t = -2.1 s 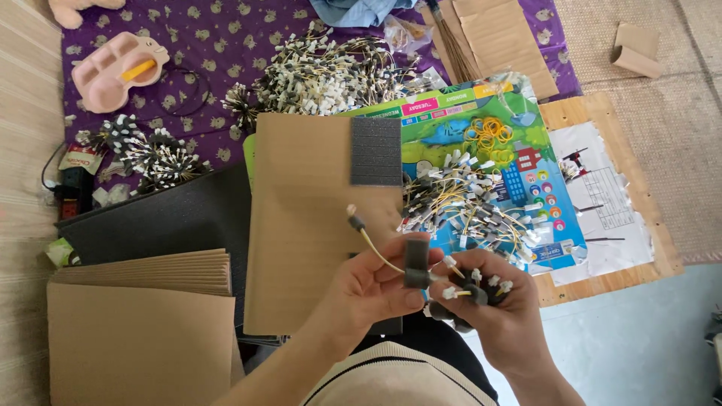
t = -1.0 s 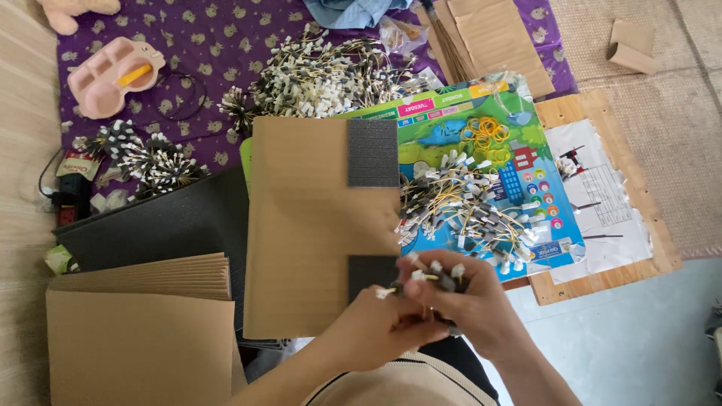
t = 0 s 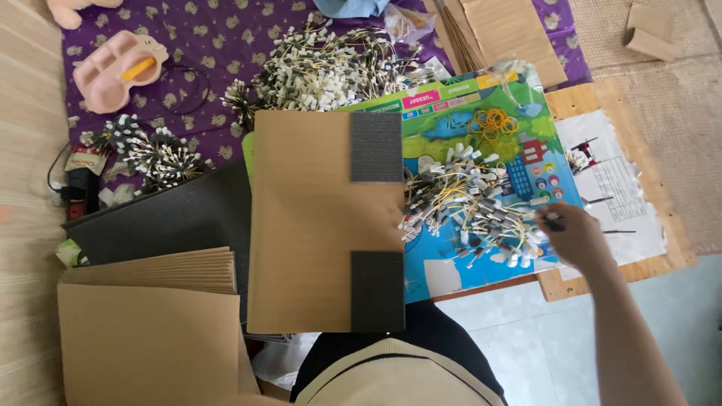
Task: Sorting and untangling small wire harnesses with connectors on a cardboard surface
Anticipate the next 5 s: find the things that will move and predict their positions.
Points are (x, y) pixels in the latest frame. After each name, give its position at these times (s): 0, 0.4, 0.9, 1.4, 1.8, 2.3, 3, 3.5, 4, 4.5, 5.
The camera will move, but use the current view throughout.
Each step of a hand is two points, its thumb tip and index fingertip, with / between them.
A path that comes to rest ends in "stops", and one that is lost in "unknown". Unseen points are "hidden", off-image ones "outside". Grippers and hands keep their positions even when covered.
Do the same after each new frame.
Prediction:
bunch of foam-wrapped wire harnesses: (555, 230) (562, 209) (425, 248) (426, 255) (428, 258) (427, 256) (429, 262) (434, 290) (425, 303) (430, 312) (444, 327)
yellow wire harness with connectors: hidden hidden (379, 222) (376, 229) (378, 231) (378, 231) (375, 225) (363, 237) (362, 244) (362, 256) (359, 293)
yellow wire harness with connectors: hidden hidden (388, 219) (386, 226) (388, 227) (389, 228) (382, 222) (379, 234) (375, 248) (370, 266) (369, 271)
dark gray foam strip: hidden hidden hidden hidden hidden hidden (354, 293) (379, 293) (378, 300) (385, 319) (393, 328)
right hand: (539, 225)/(538, 213) (531, 188)/(522, 177) (401, 226)/(401, 228) (398, 233)/(399, 232) (397, 236)/(400, 232) (400, 238)/(405, 230) (407, 231)/(394, 225) (413, 266)/(415, 259) (402, 286)/(423, 282) (400, 296)/(408, 289) (422, 288)/(413, 285)

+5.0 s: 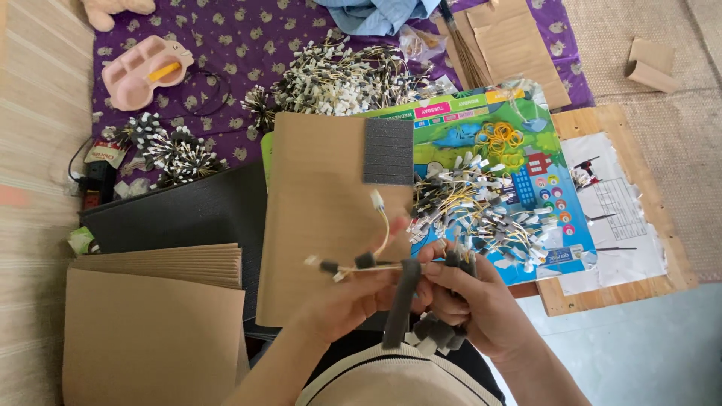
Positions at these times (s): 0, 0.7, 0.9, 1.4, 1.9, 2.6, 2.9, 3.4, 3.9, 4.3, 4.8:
bunch of foam-wrapped wire harnesses: (449, 302) (463, 304) (473, 299) (469, 276) (472, 260) (452, 285) (464, 273) (470, 261) (464, 267) stops
yellow wire harness with connectors: (370, 268) (386, 269) (402, 255) (403, 217) (392, 214) (376, 274) (394, 261) (400, 209) (390, 208) (380, 217) (374, 246)
yellow wire harness with connectors: (384, 239) (375, 253) (385, 247) (391, 258) (354, 227) stops
dark gray foam strip: (400, 302) (421, 313) (435, 299) (422, 257) (426, 245) (406, 253) (418, 241) (435, 239) (427, 223) (423, 227) (424, 239)
left hand: (383, 265)/(401, 221) (330, 246)/(407, 267) (368, 240)/(391, 256) (397, 266)/(406, 281) (335, 197)/(339, 196) (408, 221)/(419, 203) (418, 217)/(419, 210) (433, 268)/(434, 266) (420, 234)/(427, 213) (422, 252)/(416, 198) (427, 258)/(431, 222)
right hand: (430, 266)/(421, 263) (446, 272)/(441, 270) (463, 261)/(457, 258) (460, 233)/(460, 237) (447, 242)/(443, 231) (430, 291)/(421, 274) (436, 263)/(434, 256) (456, 235)/(462, 230) (448, 244)/(453, 238) (437, 247)/(443, 246) (445, 239)/(440, 250)

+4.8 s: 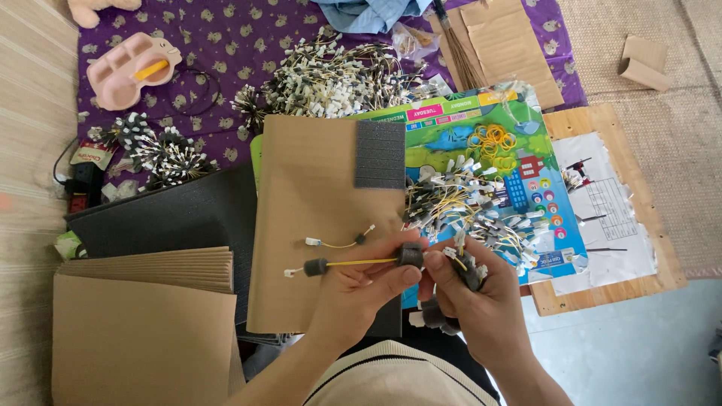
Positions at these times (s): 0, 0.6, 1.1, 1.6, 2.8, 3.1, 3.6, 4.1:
bunch of foam-wrapped wire harnesses: (453, 284) (443, 291) (445, 277) (436, 270) (424, 262) (433, 284) (428, 277) (445, 280)
yellow wire harness with connectors: (341, 246) (341, 246) (355, 234) (412, 241) (407, 240) (411, 257) (410, 255) (428, 252)
dark gray foam strip: hidden hidden hidden hidden hidden (389, 274) (381, 279) (322, 273)
left hand: (413, 276)/(417, 238) (431, 310)/(392, 338) (360, 239)/(353, 239) (393, 271)/(396, 258) (371, 280)/(386, 274) (393, 282)/(398, 275) (390, 290)/(389, 283) (323, 260)/(319, 243)
right hand: (431, 255)/(426, 265) (429, 252)/(409, 280) (417, 244)/(411, 245) (411, 246)/(407, 245) (403, 250)/(409, 244) (406, 268)/(410, 271) (407, 266)/(410, 260) (426, 270)/(429, 266)

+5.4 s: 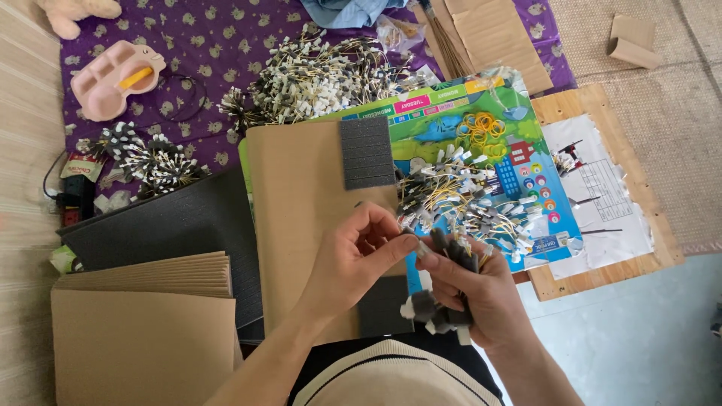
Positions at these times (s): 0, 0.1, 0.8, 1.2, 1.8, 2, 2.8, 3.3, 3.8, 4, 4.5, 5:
bunch of foam-wrapped wire harnesses: (449, 286) (446, 281) (445, 296) (464, 305) (471, 306) (473, 305) (473, 291) (471, 291) (467, 293) (469, 294) (459, 304) (449, 303)
yellow wire harness with connectors: (393, 228) (400, 231) (370, 244) (379, 290) (389, 290) (394, 278) (400, 229) (395, 238) (391, 251) (389, 253) (381, 266) (316, 261)
dark gray foam strip: (406, 237) (408, 239) (416, 248) (417, 271) (421, 251) (430, 251) (447, 246) (435, 253) (434, 255) (430, 256) (433, 270) (402, 290)
left hand: (414, 241)/(395, 245) (413, 235)/(387, 241) (408, 251)/(408, 244) (379, 223)/(405, 220) (405, 230)/(407, 238) (417, 240)/(419, 242) (421, 269)/(442, 259) (424, 286)/(437, 272) (435, 282)/(436, 226) (429, 282)/(424, 216) (435, 293)/(426, 235) (340, 235)/(381, 213)
right hand: (425, 260)/(423, 257) (419, 260)/(425, 256) (438, 251)/(430, 244) (449, 282)/(439, 272) (449, 285)/(453, 283) (452, 276)/(469, 275) (470, 251)/(476, 262) (460, 256)/(469, 258) (459, 267)/(467, 257) (454, 270)/(460, 259) (457, 268)/(451, 265) (437, 266)/(425, 261)

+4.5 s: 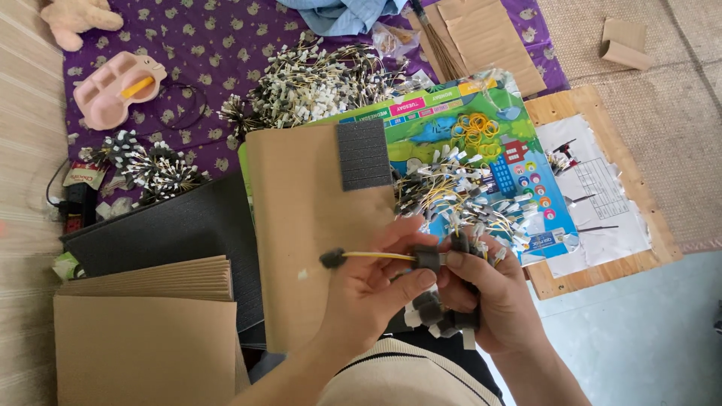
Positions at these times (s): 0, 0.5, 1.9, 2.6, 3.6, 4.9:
bunch of foam-wrapped wire harnesses: (453, 291) (443, 291) (422, 279) (423, 272) (416, 276) (409, 264)
yellow wire harness with connectors: (377, 255) (312, 247) hidden hidden hidden hidden
dark gray foam strip: (426, 258) (395, 273) hidden hidden hidden hidden
left hand: (429, 278)/(419, 223) (335, 221)/(374, 200) (365, 215)/(420, 192) (415, 233)/(437, 220) (423, 239)/(415, 250) (425, 238)/(425, 228)
right hand: (450, 256)/(445, 254) (431, 255)/(419, 251) (412, 255)/(404, 230) (401, 256)/(396, 243) (436, 230)/(402, 221) (413, 245)/(406, 261)

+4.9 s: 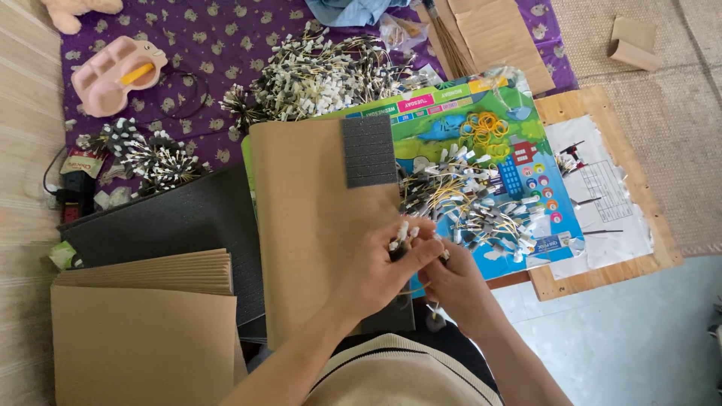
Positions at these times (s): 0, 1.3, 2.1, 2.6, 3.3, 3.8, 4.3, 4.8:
bunch of foam-wrapped wire harnesses: (417, 268) (421, 254) (415, 283) (426, 290) (536, 255) (538, 267) (543, 265) (561, 275)
left hand: (436, 244)/(436, 233) (436, 239)/(436, 250) (434, 248)/(427, 241) (458, 272)/(443, 225) (396, 299)/(398, 268) (401, 291)/(405, 271) (401, 294)/(397, 285) (393, 295)/(402, 283)
right hand: (420, 248)/(412, 264) (441, 235)/(417, 218) (400, 288)/(397, 252) (412, 256)/(398, 252) (522, 229)/(535, 246) (519, 244)/(539, 256) (520, 242)/(529, 246) (546, 236)/(532, 233)

